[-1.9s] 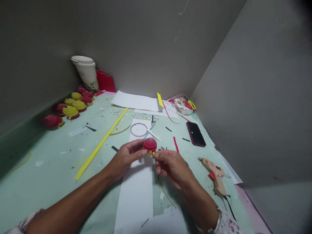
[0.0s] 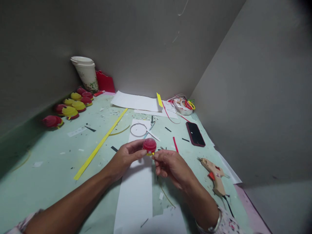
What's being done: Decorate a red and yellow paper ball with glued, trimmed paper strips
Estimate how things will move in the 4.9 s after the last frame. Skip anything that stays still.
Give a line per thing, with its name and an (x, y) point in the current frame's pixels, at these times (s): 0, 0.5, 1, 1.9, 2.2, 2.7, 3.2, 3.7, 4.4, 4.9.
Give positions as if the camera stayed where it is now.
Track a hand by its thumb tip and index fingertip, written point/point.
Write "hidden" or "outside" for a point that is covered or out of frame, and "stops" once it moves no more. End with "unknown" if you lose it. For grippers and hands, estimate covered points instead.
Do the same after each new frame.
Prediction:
red and yellow paper ball: (150, 146) (148, 145) (149, 146) (149, 146) (149, 146) (149, 146) (148, 144) (140, 141) (144, 157) (137, 160)
left hand: (148, 150)/(151, 141) (147, 149)/(150, 140) (147, 150)/(151, 140) (147, 150)/(151, 141) (147, 150)/(151, 140) (147, 150)/(150, 141) (146, 148)/(149, 140) (136, 143)/(141, 136) (140, 162)/(149, 153) (129, 157)/(134, 143)
right hand: (154, 155)/(155, 161) (155, 153)/(153, 160) (154, 156)/(153, 161) (153, 156)/(153, 162) (153, 156)/(153, 161) (154, 156)/(154, 161) (155, 153)/(156, 164) (190, 172)/(181, 174) (147, 159)/(140, 139) (136, 163)/(135, 145)

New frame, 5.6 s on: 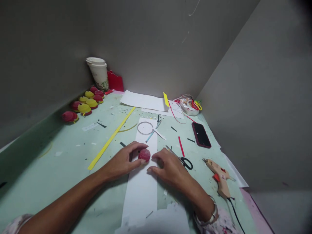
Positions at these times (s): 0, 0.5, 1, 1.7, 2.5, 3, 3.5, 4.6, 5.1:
small black paper piece: hidden hidden hidden hidden hidden (140, 150) (140, 150) (139, 150) (153, 150)
left hand: (146, 160)/(150, 148) (143, 158)/(148, 149) (142, 158)/(147, 148) (142, 159)/(147, 150) (155, 138)/(158, 141) (127, 118)/(129, 123) (129, 119)/(130, 125) (133, 122)/(134, 127) (139, 136)/(145, 134)
right hand: (151, 169)/(151, 161) (200, 180)/(201, 188) unknown

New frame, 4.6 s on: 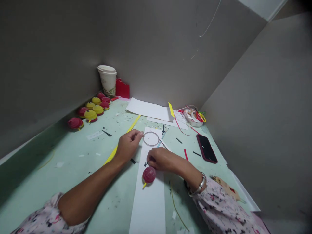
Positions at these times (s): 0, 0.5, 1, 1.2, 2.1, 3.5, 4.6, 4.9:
red and yellow paper ball: (149, 175) (149, 175) (150, 174) (150, 172) (151, 157) (157, 161) (168, 177) (168, 177)
peach hot glue gun: (227, 189) (227, 189) (227, 189) (227, 189) (227, 189) (251, 186) (202, 185) (203, 185)
small black paper piece: (147, 163) (162, 164) (159, 176) (159, 175) (160, 176) stops
left hand: (143, 133)/(143, 138) (150, 149)/(155, 147) (141, 180)/(158, 168) (147, 180)/(157, 169) (155, 162)/(154, 153) (159, 169)/(161, 158) (169, 185)/(173, 172) (170, 186)/(173, 172)
right hand: (152, 163)/(148, 165) (165, 164)/(162, 166) (165, 177)/(159, 178) (165, 178)/(158, 177) (165, 182)/(159, 178) (246, 197)/(241, 197) (197, 203)/(187, 181) (196, 203)/(186, 181)

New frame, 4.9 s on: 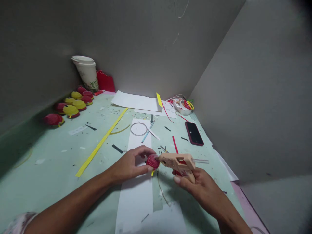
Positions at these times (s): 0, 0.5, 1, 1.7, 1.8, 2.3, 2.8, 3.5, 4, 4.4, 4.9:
red and yellow paper ball: (153, 162) (152, 162) (153, 163) (153, 162) (153, 162) (153, 162) (153, 160) (142, 143) stops
peach hot glue gun: (179, 163) (179, 163) (179, 163) (180, 164) (180, 164) (181, 164) (186, 162) (218, 168) (209, 171) stops
left hand: (152, 169)/(156, 157) (153, 168)/(156, 157) (152, 169)/(156, 157) (152, 168)/(156, 157) (152, 168)/(156, 157) (151, 169)/(155, 158) (153, 167)/(155, 155) (142, 147)/(142, 137) (141, 148)/(143, 138) stops
right hand: (173, 179)/(167, 162) (174, 178)/(167, 166) (174, 178)/(166, 166) (174, 178)/(168, 170) (174, 179)/(168, 171) (175, 179)/(169, 171) (179, 175)/(179, 181) (212, 170)/(214, 183) (157, 168)/(154, 170) (150, 161)/(147, 164) (152, 161)/(148, 163)

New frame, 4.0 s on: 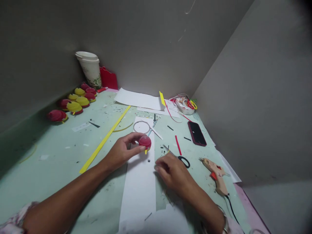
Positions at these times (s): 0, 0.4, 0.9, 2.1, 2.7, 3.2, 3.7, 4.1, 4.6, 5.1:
red and yellow paper ball: (145, 143) (145, 144) (144, 143) (145, 145) (147, 150) (148, 151) (147, 150) (147, 149) (144, 144) (145, 144)
small black paper piece: (149, 161) (149, 161) (150, 161) (153, 162) (155, 148) (158, 141) (162, 140) (149, 158) stops
left hand: (146, 146)/(147, 136) (145, 148)/(147, 138) (145, 147)/(146, 138) (145, 149)/(147, 141) (147, 156)/(151, 146) (147, 155)/(150, 145) (147, 155)/(149, 145) (146, 154)/(149, 145) (145, 147)/(146, 139) (145, 149)/(147, 140)
right hand: (160, 167)/(158, 168) (153, 160)/(150, 163) (156, 159)/(152, 162) (159, 161)/(156, 163) (159, 149)/(155, 149) (159, 141)/(160, 142) (162, 138)/(162, 137) (158, 142)/(158, 141) (155, 157)/(153, 158) (156, 160)/(151, 161)

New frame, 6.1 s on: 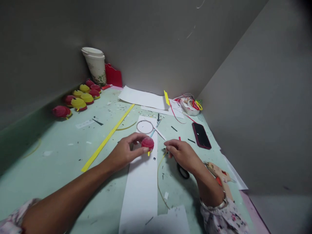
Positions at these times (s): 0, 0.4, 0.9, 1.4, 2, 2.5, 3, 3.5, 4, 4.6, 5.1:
red and yellow paper ball: (148, 144) (147, 144) (147, 143) (147, 144) (147, 144) (150, 151) (151, 154) stops
small black paper piece: (154, 159) (154, 159) (154, 159) (154, 159) (156, 158) (161, 152) (158, 153) (157, 155) (157, 154) (156, 152) (156, 151)
left hand: (149, 148)/(150, 140) (149, 147)/(149, 139) (149, 147)/(149, 139) (148, 147)/(149, 139) (148, 148)/(149, 140) (149, 155)/(153, 146) (149, 160)/(155, 149) (150, 162)/(157, 151) (150, 162)/(157, 152) (150, 160)/(156, 150) (150, 161)/(156, 149)
right hand: (168, 145)/(164, 147) (175, 139)/(173, 128) (173, 140)/(170, 137) (159, 161)/(158, 164) (160, 158)/(158, 160) (167, 154)/(163, 157) (163, 153)/(157, 157) (162, 155)/(157, 159) (162, 155)/(157, 159) (161, 152)/(156, 153) (159, 151)/(156, 154)

